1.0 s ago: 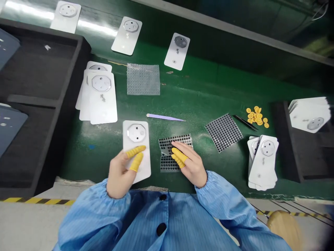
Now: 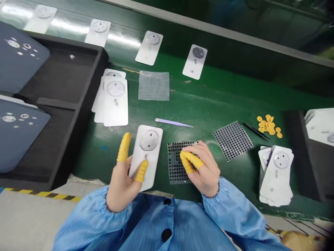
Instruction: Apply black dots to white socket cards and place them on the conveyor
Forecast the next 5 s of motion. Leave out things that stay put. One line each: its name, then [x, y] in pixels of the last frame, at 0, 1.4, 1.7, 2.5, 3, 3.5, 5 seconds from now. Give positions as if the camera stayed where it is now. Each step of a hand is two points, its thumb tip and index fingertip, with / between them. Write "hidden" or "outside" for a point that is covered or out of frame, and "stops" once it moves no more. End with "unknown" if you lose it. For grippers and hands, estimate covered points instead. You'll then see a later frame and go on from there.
white socket card: hidden [171, 168] [180, 170] [282, 173] stops
white socket card: [195, 62] [195, 62] [195, 62] [211, 59] [158, 145] [169, 148] hidden
sheet of black dots: [182, 162] hidden hidden [189, 164] [186, 154] [182, 155] [184, 160]
right hand: [182, 156]/[178, 153] [183, 163]/[194, 132] [203, 167]/[212, 142] [214, 170]/[217, 153] [198, 170]/[190, 162] [180, 159]/[173, 152] [178, 159]/[175, 151]

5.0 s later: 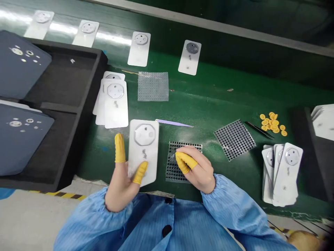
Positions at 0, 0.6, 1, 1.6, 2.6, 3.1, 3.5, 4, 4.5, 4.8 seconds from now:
white socket card: hidden [169, 156] [168, 156] [171, 160] [167, 170] [164, 166] [139, 162] [166, 174] [164, 174] [143, 159]
sheet of black dots: [183, 162] [193, 154] [193, 154] [193, 154] [193, 154] [193, 154] [182, 162] [184, 165] [179, 166] [181, 162]
right hand: [178, 160]/[174, 153] [178, 167]/[172, 154] [176, 172]/[171, 151] [181, 170]/[175, 153] [179, 162]/[180, 148] [177, 162]/[179, 145] [181, 166]/[180, 152] [188, 169]/[183, 162] [182, 156]/[177, 152] [186, 154]/[183, 149]

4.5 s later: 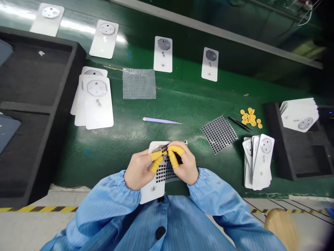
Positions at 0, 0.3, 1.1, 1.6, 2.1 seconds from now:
white socket card: [155, 172] [133, 159] [163, 166] stops
left hand: [161, 159]/[167, 156] [130, 153]/[109, 125] [151, 168]/[153, 164] [159, 156]/[162, 147] [164, 154]/[165, 151]
right hand: [171, 153]/[167, 149] [176, 151]/[172, 146] [161, 173]/[155, 159] [173, 152]/[182, 128] [171, 157]/[175, 135]

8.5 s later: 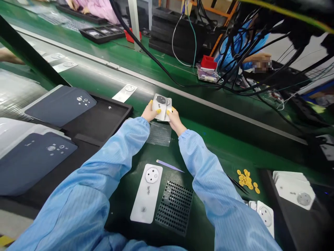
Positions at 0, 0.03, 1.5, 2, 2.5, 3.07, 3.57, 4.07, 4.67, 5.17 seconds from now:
white socket card: [147, 193] [147, 193] [150, 202] outside outside [203, 227] [256, 235] [243, 235] hidden hidden
stack of white socket cards: [261, 218] [261, 218] [261, 218] [261, 218] [261, 218] [261, 218] [267, 243] [258, 243] outside outside
white socket card: [160, 107] [160, 108] [131, 139] [131, 139] [131, 139] hidden hidden hidden hidden hidden
right hand: [165, 110]/[164, 107] [162, 112]/[161, 108] [155, 189]/[158, 165] unknown

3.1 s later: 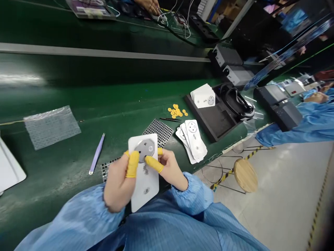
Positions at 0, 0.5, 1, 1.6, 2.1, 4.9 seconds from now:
white socket card: [144, 172] [192, 141] [188, 147] hidden hidden hidden
stack of white socket cards: [192, 142] [191, 142] [190, 145] [203, 141] [225, 96] [171, 105]
left hand: [141, 156]/[136, 167] [190, 145]/[184, 138] [191, 133]/[189, 132] [200, 150]/[195, 134] [221, 101]/[220, 92] outside
right hand: [144, 160]/[143, 161] [191, 138]/[196, 132] [190, 144]/[194, 133] [198, 149]/[199, 137] [206, 135]/[212, 127] [176, 114]/[184, 104]

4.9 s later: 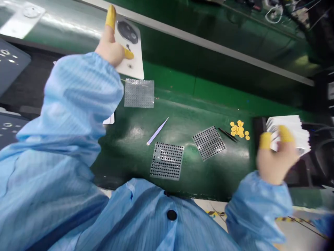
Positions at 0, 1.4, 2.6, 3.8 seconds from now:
sheet of black dots: [167, 161] [181, 149] hidden hidden
white socket card: [129, 49] [167, 147] [167, 161] [162, 160]
left hand: [121, 54]/[117, 34] [173, 148]/[173, 149] [171, 173]/[161, 145] [166, 155]/[163, 142]
right hand: [253, 137]/[269, 131] [174, 154]/[172, 152] [181, 166]/[170, 157] [172, 158]/[179, 141]

